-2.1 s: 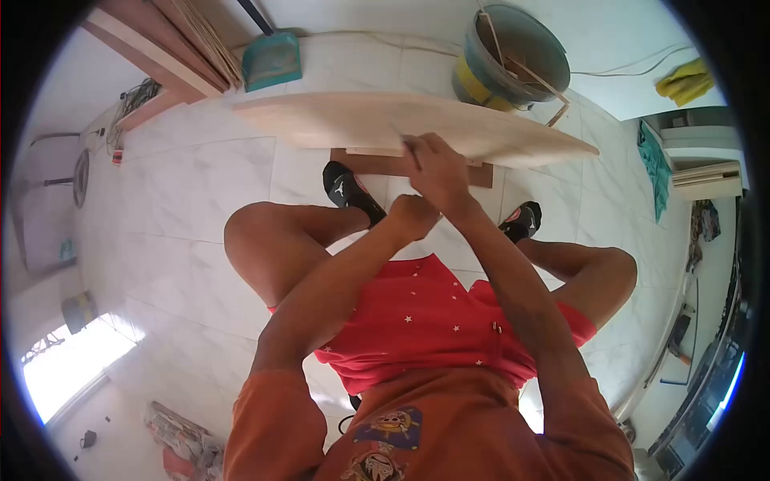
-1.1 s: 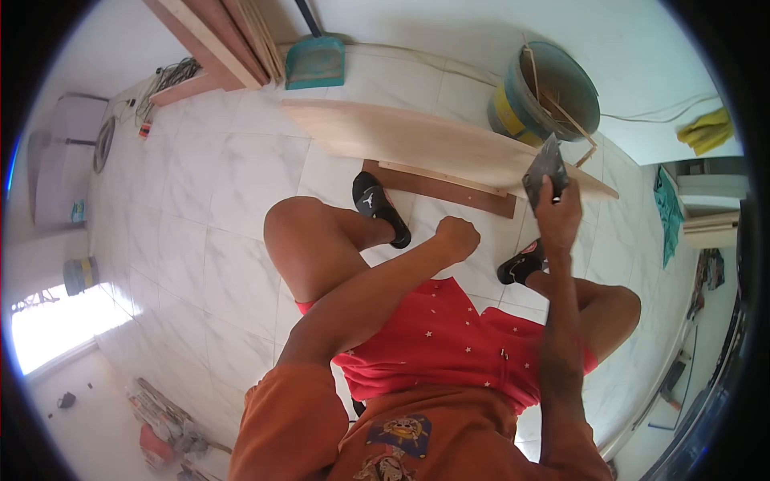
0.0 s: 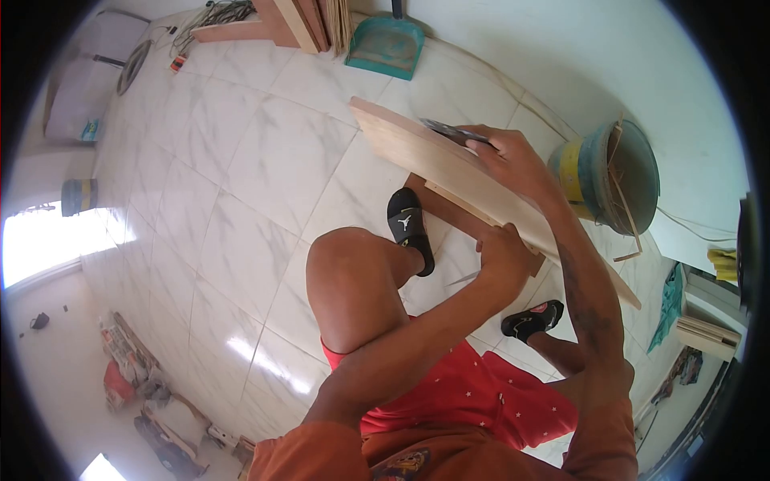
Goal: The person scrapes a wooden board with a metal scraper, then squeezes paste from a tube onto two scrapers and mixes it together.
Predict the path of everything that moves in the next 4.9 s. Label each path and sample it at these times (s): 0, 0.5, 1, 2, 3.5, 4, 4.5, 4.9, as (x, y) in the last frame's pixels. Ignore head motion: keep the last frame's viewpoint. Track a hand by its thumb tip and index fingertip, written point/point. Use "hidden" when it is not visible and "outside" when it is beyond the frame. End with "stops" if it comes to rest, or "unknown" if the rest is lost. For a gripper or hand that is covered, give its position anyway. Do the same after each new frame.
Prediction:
dark metal scraper: (452, 132) (448, 134) (431, 122) (418, 76) (579, 375) (615, 345) (618, 310) (616, 304)
white putty-stained scraper: (464, 278) (463, 273) (466, 272) hidden (575, 354) (595, 312) (550, 309) (554, 318)
left hand: (509, 262)/(505, 256) (508, 244)/(500, 235) (507, 245)/(501, 236) (509, 246)/(501, 240) (603, 344)/(594, 335) (617, 307)/(607, 292) (571, 301)/(562, 289) (573, 312)/(563, 300)
right hand: (473, 142)/(458, 128) (467, 139)/(448, 128) (452, 129)/(437, 118) (439, 81)/(436, 72) (604, 366)/(589, 352) (614, 356)/(614, 346) (619, 320)/(624, 309) (617, 314)/(621, 304)

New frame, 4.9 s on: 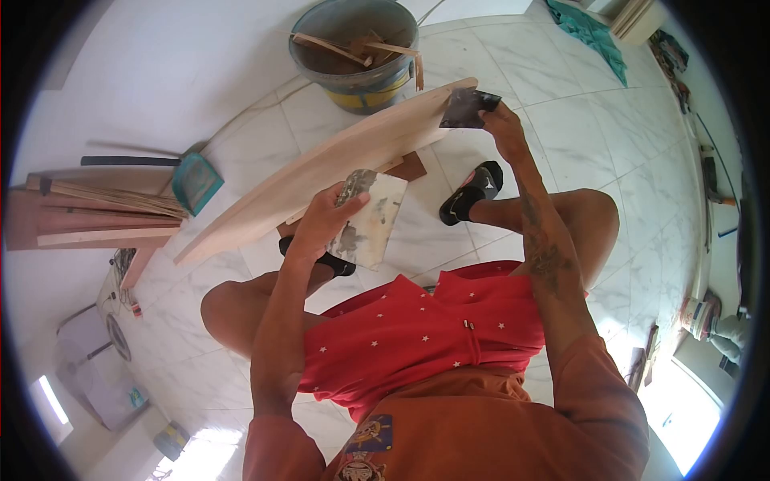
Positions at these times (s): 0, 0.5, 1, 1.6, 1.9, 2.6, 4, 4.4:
dark metal scraper: (468, 108) (457, 112) (438, 117) (410, 123) (398, 127) (366, 157) (472, 68) (479, 78)
white putty-stained scraper: (368, 218) (367, 221) (366, 225) (364, 225) (362, 228) (359, 228) (372, 201) (380, 189)
left hand: (368, 196)/(368, 194) (365, 198)/(366, 197) (364, 203)/(365, 199) (360, 203)/(363, 202) (359, 205)/(361, 204) (353, 204)/(356, 201) (366, 219)/(357, 205) (367, 208)/(363, 198)
right hand: (481, 112)/(475, 101) (469, 115)/(464, 105) (449, 118)/(448, 107) (425, 124)/(425, 116) (414, 128)/(412, 115) (381, 155)/(380, 147) (467, 52)/(471, 60) (472, 63)/(477, 72)

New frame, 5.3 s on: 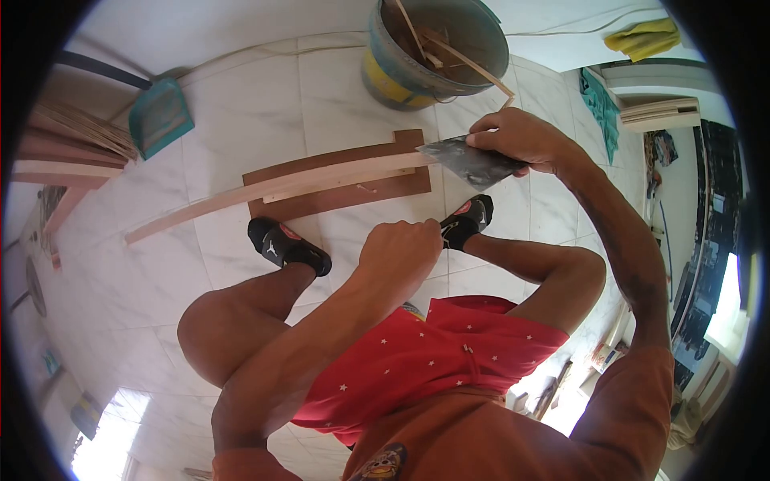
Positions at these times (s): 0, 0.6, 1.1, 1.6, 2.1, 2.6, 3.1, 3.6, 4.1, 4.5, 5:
dark metal scraper: (472, 160) (508, 129) (453, 138) (584, 190) (571, 198) (548, 190) (560, 189) (555, 207) (514, 252) (638, 310) (627, 341)
white putty-stained scraper: hidden hidden hidden (401, 262) (409, 276) (413, 275) (415, 275) (414, 275) (415, 253) (595, 231) (617, 260)
left hand: (417, 249)/(419, 241) (411, 250)/(409, 248) (407, 250)/(407, 246) (416, 254)/(406, 228) (428, 261)/(411, 233) (434, 264)/(411, 237) (435, 265)/(410, 238) (432, 265)/(415, 232) (423, 244)/(397, 222) (616, 223)/(603, 205) (629, 252)/(622, 246)
right hand: (473, 139)/(478, 152) (507, 113)/(506, 120) (465, 121)/(465, 130) (595, 181)/(584, 174) (581, 199)/(579, 190) (558, 191)/(557, 181) (564, 190)/(564, 182) (564, 212)/(562, 204) (525, 262)/(517, 250) (625, 330)/(634, 314) (614, 360)/(619, 350)

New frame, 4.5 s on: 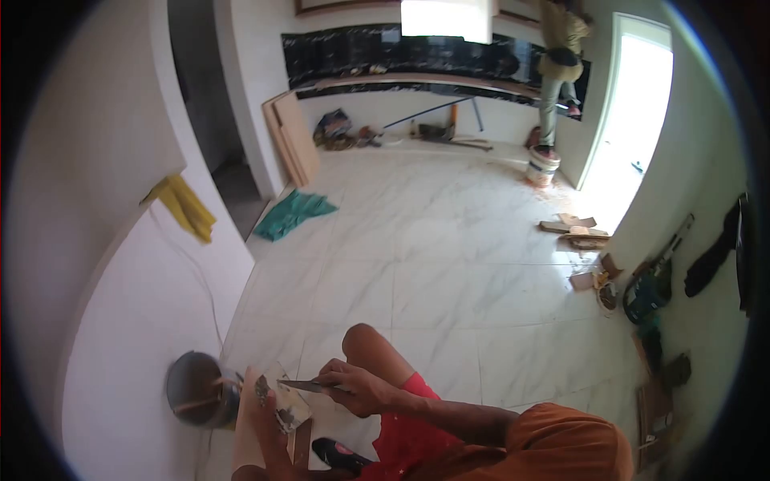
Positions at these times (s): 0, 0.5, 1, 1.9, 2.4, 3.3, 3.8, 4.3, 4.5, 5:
dark metal scraper: (308, 386) (356, 368) (421, 340) (557, 357) (575, 361) outside (610, 452) (680, 390) (681, 380) (710, 362)
white putty-stained scraper: (280, 399) (327, 341) (380, 327) (493, 327) (489, 330) (529, 349) (568, 352) (664, 352) (677, 351) (684, 337)
left hand: (269, 392)/(270, 384) (314, 337)/(319, 332) (372, 319)/(375, 319) (496, 315)/(494, 318) (497, 324)/(492, 328) (536, 337)/(532, 343) (574, 339)/(565, 346) (667, 345)/(659, 349) (677, 342)/(672, 351) (685, 325)/(679, 331)
right hand: (327, 394)/(316, 383) (374, 380)/(371, 369) (429, 350)/(428, 341) (558, 365)/(564, 359) (577, 367)/(574, 368) outside (615, 456)/(608, 458) (686, 397)/(680, 398) (686, 387)/(681, 389) (712, 366)/(712, 365)

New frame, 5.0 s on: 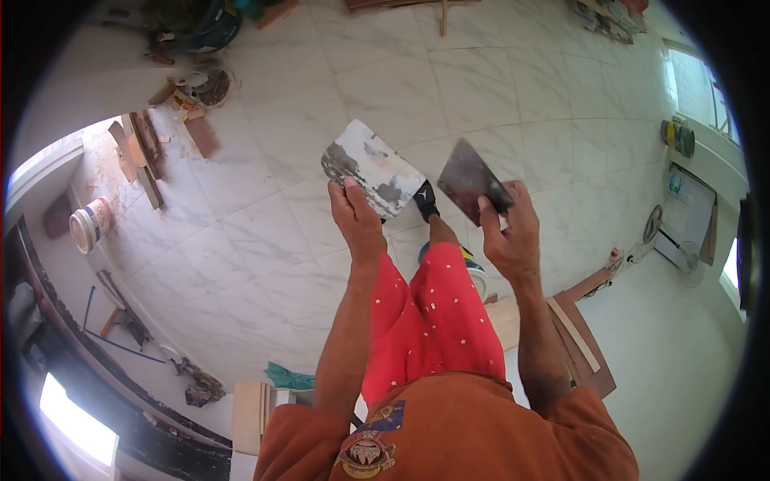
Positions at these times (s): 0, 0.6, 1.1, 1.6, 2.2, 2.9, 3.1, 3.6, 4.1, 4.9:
dark metal scraper: (474, 182) (315, 184) (335, 224) (379, 246) (435, 182) (463, 169) (453, 164) (445, 68) outside outside
white putty-stained scraper: (372, 170) (243, 199) (247, 244) (321, 207) (406, 164) (446, 158) (434, 154) (418, 56) outside outside
blue paint bucket with white lid and yellow label: (467, 272) (467, 272) (467, 272) (467, 272) (467, 272) (457, 260) (458, 248) (482, 134) (497, 66) hidden
left hand: (351, 180)/(357, 184) (220, 210)/(232, 220) (227, 247)/(224, 236) (338, 240)/(339, 235) (427, 188)/(416, 198) (459, 173)/(452, 177) (449, 168)/(442, 173) (441, 71)/(434, 79) outside outside
right hand: (488, 202)/(486, 180) (360, 204)/(322, 180) (345, 211)/(341, 202) (398, 244)/(390, 239) (485, 182)/(470, 184) (461, 278)/(457, 268) (469, 271)/(461, 258) (480, 152)/(474, 143) (487, 69)/(483, 71) outside

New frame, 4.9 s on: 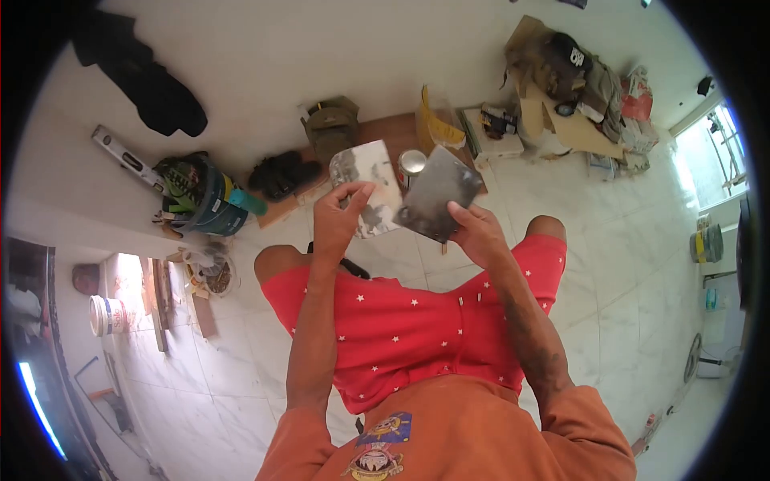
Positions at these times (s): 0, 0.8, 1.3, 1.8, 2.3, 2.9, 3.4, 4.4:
dark metal scraper: (438, 194) (426, 143) (378, 205) hidden hidden hidden hidden hidden
white putty-stained scraper: (366, 188) (340, 112) (334, 109) (331, 107) (341, 106) (347, 103) (349, 103) (353, 104)
left hand: (370, 191)/(371, 192) (335, 106)/(334, 105) (322, 107)/(323, 110) (322, 103)/(321, 105) (328, 106)/(319, 107) (337, 100)/(329, 96) (338, 99)/(332, 98) (341, 100)/(337, 99)
right hand: (451, 205)/(439, 207) (430, 148)/(432, 150) (384, 204)/(386, 206) (402, 163)/(404, 150) (409, 167)/(408, 152) (407, 166)/(403, 151) (396, 163)/(391, 147) (395, 167)/(388, 151)

